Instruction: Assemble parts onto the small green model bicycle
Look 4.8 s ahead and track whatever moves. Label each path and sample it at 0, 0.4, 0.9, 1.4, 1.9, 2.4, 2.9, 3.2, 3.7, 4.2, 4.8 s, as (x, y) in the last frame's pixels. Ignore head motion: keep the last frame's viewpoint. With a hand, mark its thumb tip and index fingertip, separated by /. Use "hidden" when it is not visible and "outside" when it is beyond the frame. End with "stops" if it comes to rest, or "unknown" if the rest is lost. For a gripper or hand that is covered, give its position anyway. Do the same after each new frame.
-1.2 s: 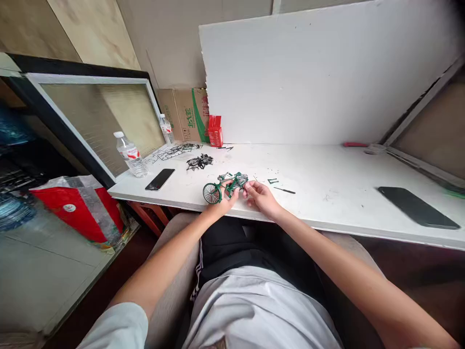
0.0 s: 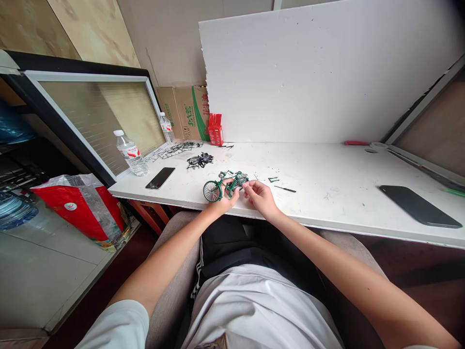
small green model bicycle: (225, 185) (226, 186) (221, 179) (214, 175) (217, 175) (227, 171) (227, 176) stops
left hand: (238, 189)/(233, 180) (239, 190)/(235, 181) (234, 183)/(227, 176) (226, 176)/(220, 174) (229, 178)/(222, 175) (240, 172)/(233, 170) (242, 180)/(236, 176) (243, 180)/(236, 178) (242, 179)/(237, 179) stops
right hand: (244, 183)/(244, 189) (243, 184)/(244, 188) (242, 187)/(241, 189) (228, 209)/(224, 202) (234, 199)/(231, 200) (248, 172)/(248, 175) (243, 179)/(242, 180) (243, 181)/(241, 182) (243, 183)/(238, 182) (244, 184)/(237, 181) (243, 182)/(241, 183)

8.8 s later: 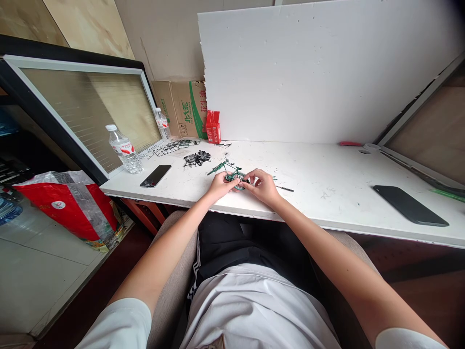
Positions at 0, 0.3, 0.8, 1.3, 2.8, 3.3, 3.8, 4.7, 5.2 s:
left hand: (242, 178)/(235, 177) (242, 178)/(235, 177) (243, 179)/(236, 178) (243, 179)/(236, 178) (245, 184)/(243, 176) stops
right hand: (240, 183)/(242, 180) (240, 183)/(242, 181) (240, 183)/(242, 181) (240, 183)/(241, 179) (247, 180)/(249, 181) stops

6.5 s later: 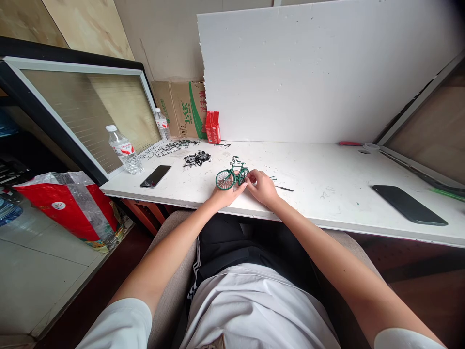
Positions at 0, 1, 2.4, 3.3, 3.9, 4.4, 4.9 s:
small green model bicycle: (233, 175) (230, 174) (234, 174) (236, 171) (237, 171) (239, 167) (233, 169)
left hand: (246, 183)/(245, 175) (243, 180)/(239, 171) (243, 184)/(239, 171) (240, 181)/(235, 165) (241, 180)/(238, 165) (233, 169)/(235, 168) (234, 171)/(233, 170)
right hand: (247, 179)/(248, 180) (250, 174)/(251, 173) (249, 171)/(247, 173) (250, 169)/(249, 173) (252, 169)/(250, 172) (256, 167)/(254, 169) (250, 170)/(248, 173)

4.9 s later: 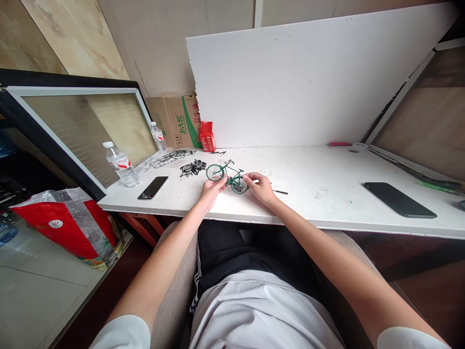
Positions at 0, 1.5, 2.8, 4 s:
small green U-shaped kickstand part: hidden (264, 180) (249, 176) (241, 185)
right hand: (244, 176)/(243, 179) (265, 182)/(262, 183) (247, 177)/(248, 182) (241, 187)/(239, 187)

